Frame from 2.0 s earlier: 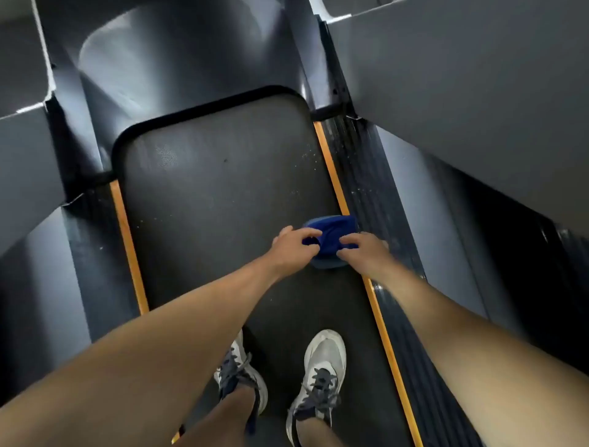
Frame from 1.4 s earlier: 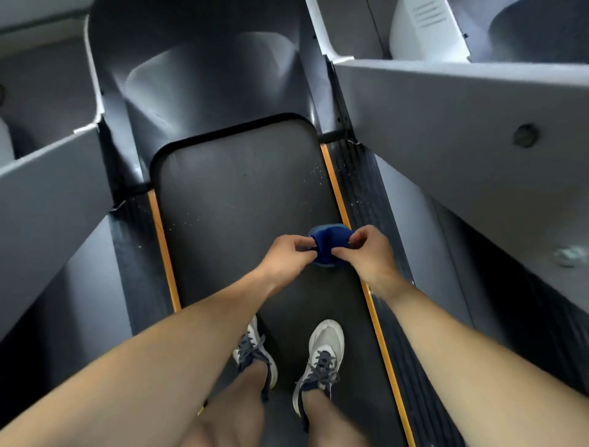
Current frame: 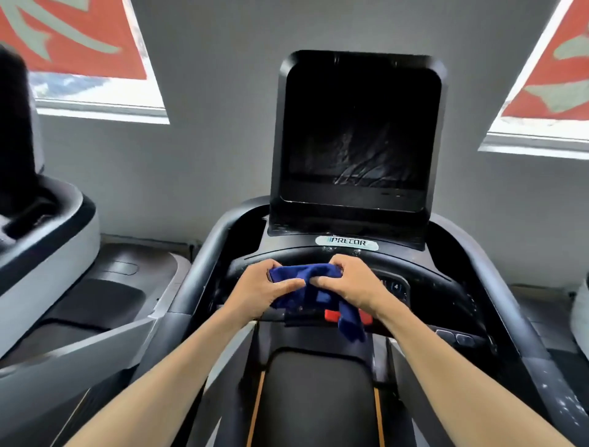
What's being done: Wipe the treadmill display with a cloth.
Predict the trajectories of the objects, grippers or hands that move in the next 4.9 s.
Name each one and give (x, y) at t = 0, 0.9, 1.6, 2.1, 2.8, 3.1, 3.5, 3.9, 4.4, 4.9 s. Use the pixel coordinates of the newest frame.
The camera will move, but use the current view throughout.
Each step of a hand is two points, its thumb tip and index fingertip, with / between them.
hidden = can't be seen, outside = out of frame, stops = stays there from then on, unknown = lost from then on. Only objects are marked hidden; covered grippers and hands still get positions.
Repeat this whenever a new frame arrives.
blue cloth: (308, 286) (308, 246) (348, 211) (320, 167) (289, 189) (312, 196) (315, 196) (293, 187) (293, 188) (297, 177)
left hand: (300, 280)/(286, 282) (306, 270)/(315, 261) (299, 240)/(303, 238) (273, 219)/(278, 208) (261, 216)/(275, 193) (263, 218)/(277, 193) (265, 219)/(276, 194) (269, 218)/(277, 190) (268, 216)/(277, 191) (265, 209)/(274, 185)
right hand: (312, 280)/(334, 280) (319, 236)/(304, 244) (351, 203)/(353, 201) (318, 183)/(316, 169) (290, 203)/(286, 195) (314, 204)/(311, 198) (317, 200)/(315, 201) (294, 197)/(290, 195) (292, 199)/(288, 191) (293, 189)/(295, 177)

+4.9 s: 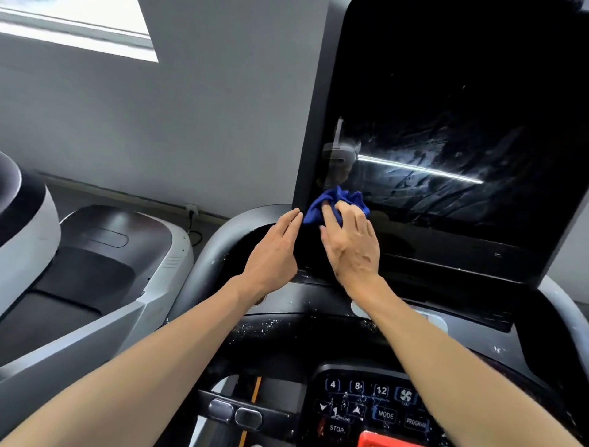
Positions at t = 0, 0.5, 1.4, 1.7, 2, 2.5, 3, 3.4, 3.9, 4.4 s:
blue cloth: (337, 205) (338, 220) (355, 182) (360, 168) (342, 161) (342, 186) (351, 144) (371, 154) (351, 156) (356, 123)
left hand: (279, 254)/(297, 213) (281, 248)/(297, 203) (290, 232)/(305, 188) (310, 239)/(310, 177) (301, 247)/(307, 182) (307, 245)/(305, 182) (312, 247)/(307, 181) (315, 239)/(313, 164) (311, 232)/(309, 163) (320, 235)/(309, 163)
right hand: (328, 224)/(334, 204) (331, 243)/(326, 221) (352, 212)/(348, 183) (355, 195)/(357, 169) (340, 185)/(338, 159) (343, 211)/(337, 186) (346, 166)/(347, 139) (366, 181)/(375, 150) (350, 179)/(348, 153) (355, 149)/(351, 115)

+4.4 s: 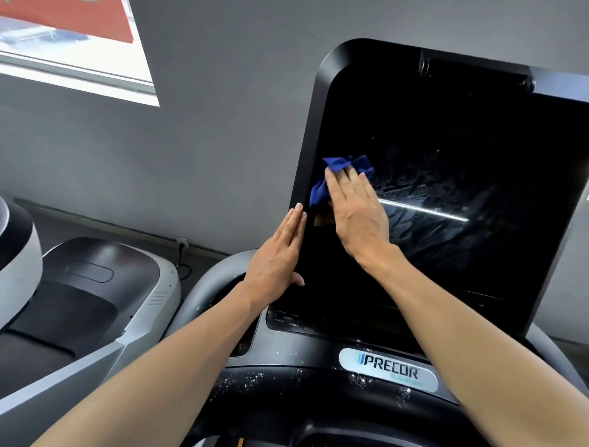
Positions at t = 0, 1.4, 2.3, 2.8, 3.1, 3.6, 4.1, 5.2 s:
blue cloth: (339, 177) (365, 176) (338, 138) (336, 147) (335, 147) (343, 124) (376, 117) (340, 124)
left hand: (306, 282)/(295, 213) (317, 250)/(308, 166) (302, 249)/(308, 168) (302, 247)/(309, 167) (302, 248)/(309, 165) (302, 248)/(310, 166) (306, 248)/(311, 165) (297, 222)/(301, 161)
right hand: (339, 201)/(334, 170) (365, 202)/(361, 172) (344, 164)/(337, 133) (338, 178)/(330, 148) (337, 175)/(329, 146) (355, 145)/(348, 118) (374, 147)/(373, 115) (342, 149)/(334, 124)

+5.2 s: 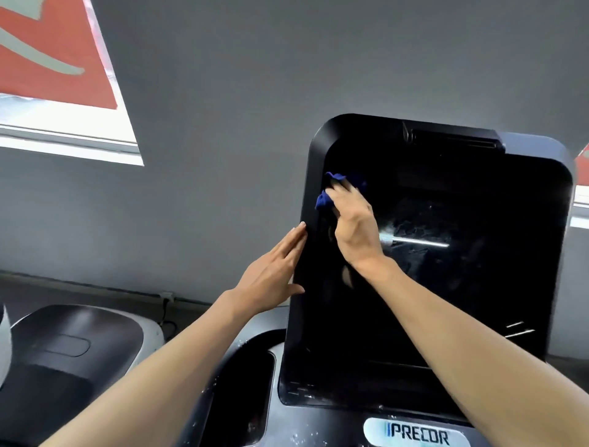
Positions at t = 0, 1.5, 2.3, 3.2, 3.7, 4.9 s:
blue cloth: (337, 189) (301, 316) (290, 319) (298, 286) (300, 221) (306, 184)
left hand: (305, 287)/(304, 226) (292, 338)/(293, 314) (266, 351)/(280, 331) (272, 351)/(278, 318) (269, 314)/(280, 291) (309, 235)/(298, 216)
right hand: (341, 211)/(331, 188) (303, 336)/(307, 311) (292, 333)/(296, 322) (299, 309)/(291, 283) (301, 237)/(299, 218) (309, 205)/(302, 188)

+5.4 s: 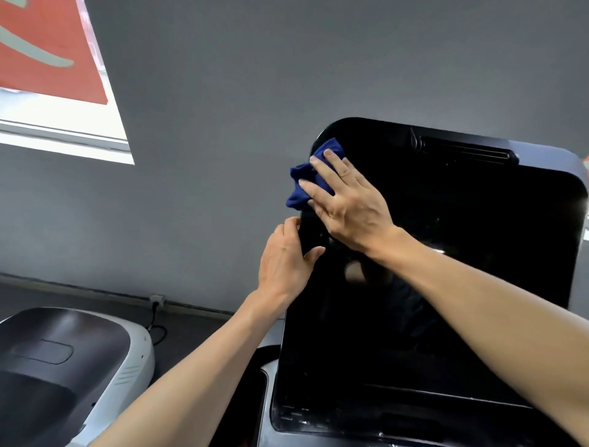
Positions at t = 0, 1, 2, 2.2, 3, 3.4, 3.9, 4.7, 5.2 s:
blue cloth: (314, 173) (372, 122) (436, 135) (430, 132) (427, 138) (427, 166) (422, 178) (451, 189) (529, 225)
left hand: (321, 246)/(300, 223) (321, 245)/(303, 220) (358, 207)/(363, 143) (384, 195)/(388, 134) (395, 189)/(386, 146) (388, 188)/(388, 138) (384, 186)/(390, 137) (383, 190)/(403, 141) (385, 226)/(388, 174)
right hand: (314, 194)/(308, 176) (379, 142)/(384, 115) (431, 162)/(438, 125) (435, 158)/(412, 126) (412, 161)/(406, 130) (432, 188)/(410, 174) (422, 204)/(410, 178) (445, 212)/(439, 184) (522, 236)/(531, 216)

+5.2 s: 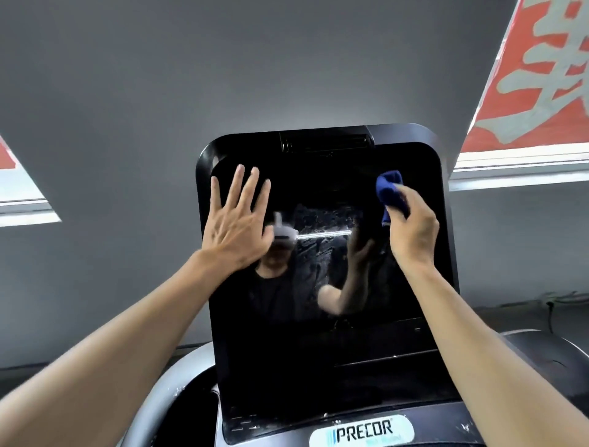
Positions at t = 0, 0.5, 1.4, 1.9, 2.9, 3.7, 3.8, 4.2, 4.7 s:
blue cloth: (390, 194) (332, 208) (318, 268) (311, 270) (292, 342) (337, 343) (360, 339) (368, 343) (379, 327)
left hand: (273, 225)/(264, 178) (274, 292)/(262, 219) (269, 309)/(231, 241) (278, 354)/(238, 280) (276, 383)/(230, 313) (285, 385)/(295, 320) (301, 391)/(310, 324) (328, 374)/(339, 307) (330, 374)/(340, 305)
right hand: (388, 204)/(390, 186) (347, 221)/(335, 202) (330, 279)/(315, 265) (324, 281)/(312, 265) (302, 351)/(291, 340) (341, 362)/(339, 341) (366, 359)/(368, 337) (371, 363)/(372, 346) (390, 346)/(385, 331)

